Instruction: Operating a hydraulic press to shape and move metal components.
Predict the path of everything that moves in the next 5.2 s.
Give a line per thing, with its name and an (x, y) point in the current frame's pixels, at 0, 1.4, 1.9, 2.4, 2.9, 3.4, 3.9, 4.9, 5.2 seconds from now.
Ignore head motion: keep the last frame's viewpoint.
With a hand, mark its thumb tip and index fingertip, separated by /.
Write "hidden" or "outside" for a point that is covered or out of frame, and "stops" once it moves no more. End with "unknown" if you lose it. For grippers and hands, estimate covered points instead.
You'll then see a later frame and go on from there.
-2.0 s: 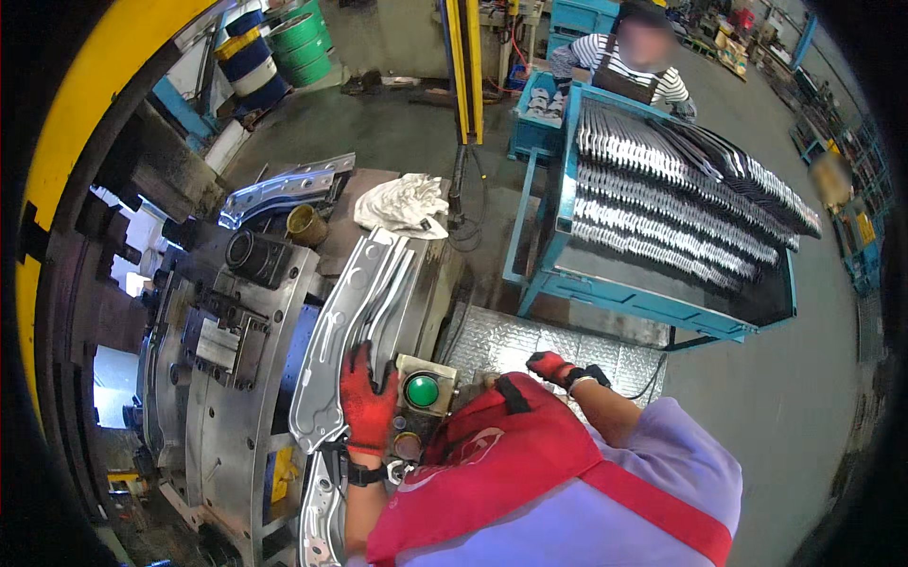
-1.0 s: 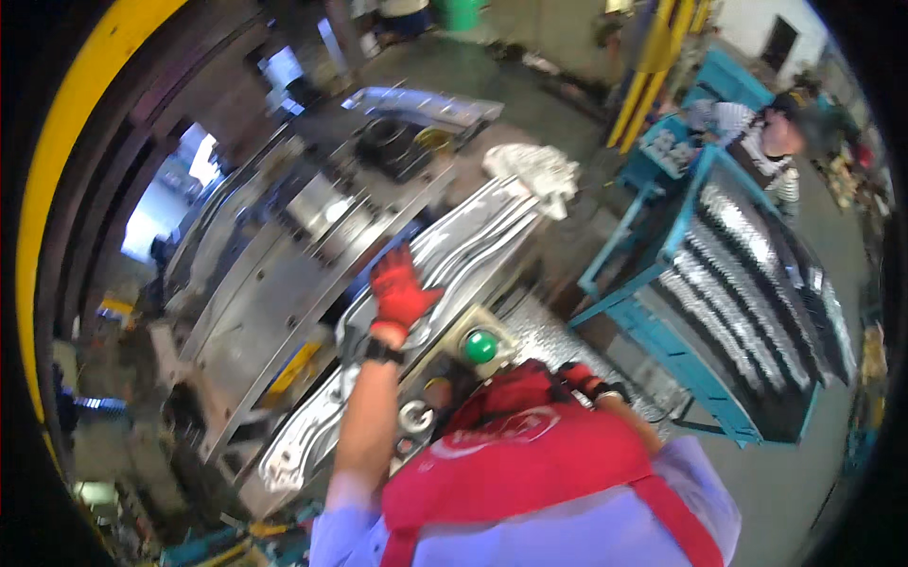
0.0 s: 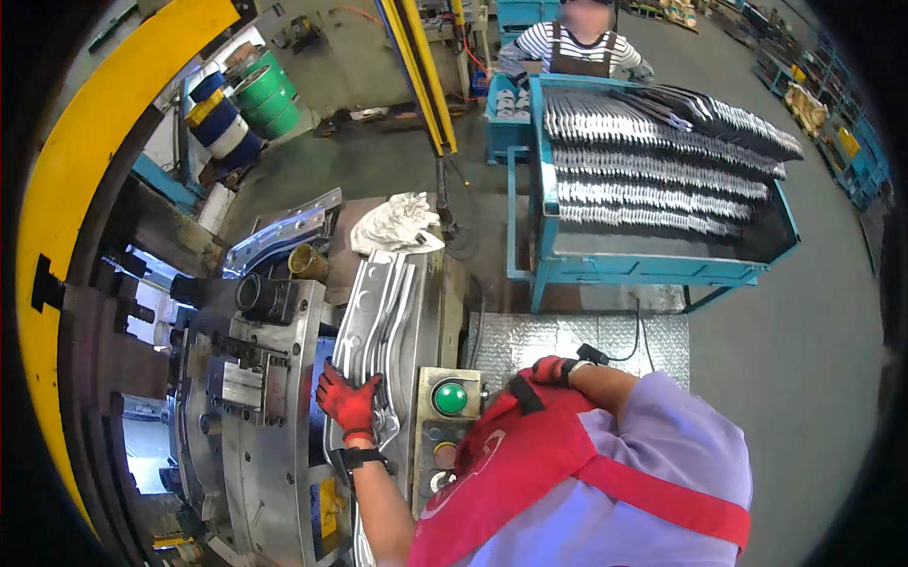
right hand: (532, 380)/(536, 374) (537, 386)/(541, 385) (521, 317)/(525, 310) (537, 358)/(541, 359) (537, 368)/(541, 369) (537, 372)/(541, 372) (532, 306)/(524, 312) (596, 222)/(561, 215) (553, 312)/(546, 319)

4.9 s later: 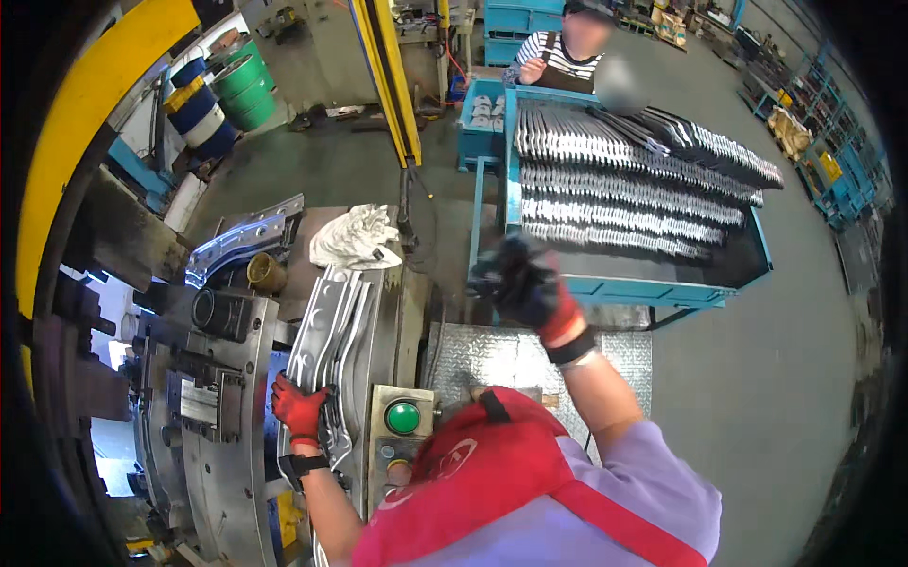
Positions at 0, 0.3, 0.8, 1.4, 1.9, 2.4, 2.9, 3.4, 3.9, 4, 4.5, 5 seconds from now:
right hand: (553, 263)/(518, 253) (511, 335)/(503, 341) (503, 382)/(503, 381) (511, 393)/(511, 388) (502, 382)/(508, 386) (493, 380)/(499, 386) (496, 386)/(501, 387) (497, 378)/(501, 384) (494, 378)/(501, 383) (495, 379)/(502, 384) (500, 380)/(505, 386) (505, 383)/(509, 388)

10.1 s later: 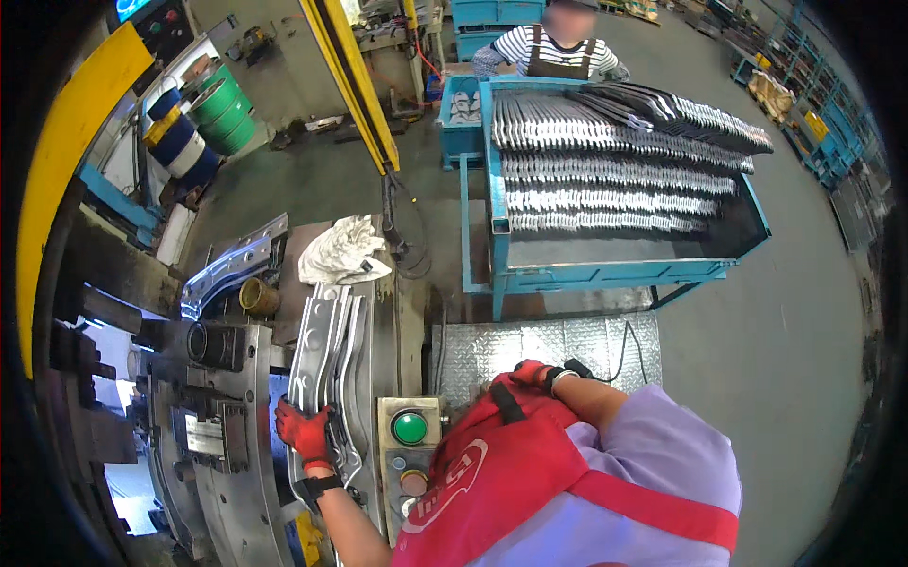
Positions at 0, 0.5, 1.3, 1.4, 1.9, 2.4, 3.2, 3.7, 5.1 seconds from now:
long stamped silver metal panel: (315, 380) (316, 377) (317, 379) (317, 375) (317, 381) (318, 370) (411, 437) (420, 451) (280, 539)
left hand: (326, 410)/(279, 398) (327, 409)/(280, 398) (330, 414)/(283, 404) (331, 408)/(283, 397) (327, 412)/(281, 399) (334, 406)/(284, 394) (444, 458)/(384, 428) (384, 523)/(370, 510) outside/(365, 558)
right hand: (508, 378)/(515, 378) (510, 380)/(517, 379) (509, 376)/(517, 380) (502, 365)/(510, 371) (466, 306)/(463, 311) (498, 370)/(503, 378) (451, 434)/(403, 404) (472, 397)/(426, 378) (300, 561)/(235, 550)

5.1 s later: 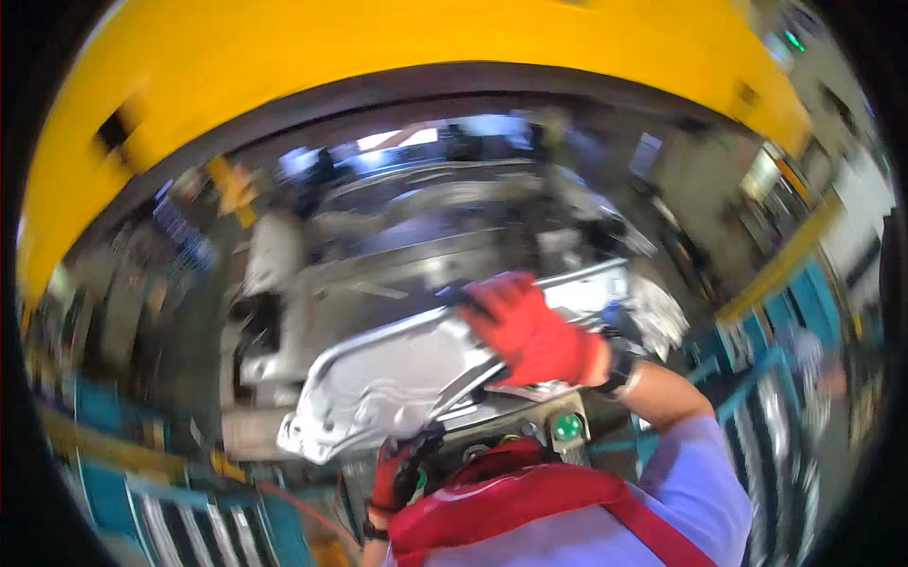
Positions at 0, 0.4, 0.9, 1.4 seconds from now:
long stamped silver metal panel: (454, 347) (541, 403) (575, 414) (527, 372)
left hand: (420, 452)/(427, 433) (475, 429)/(478, 419) (504, 438)/(504, 425) (510, 469)/(514, 439)
right hand: (485, 389)/(461, 305) (531, 448)/(534, 377) (580, 450)/(603, 382) (561, 412)/(561, 326)

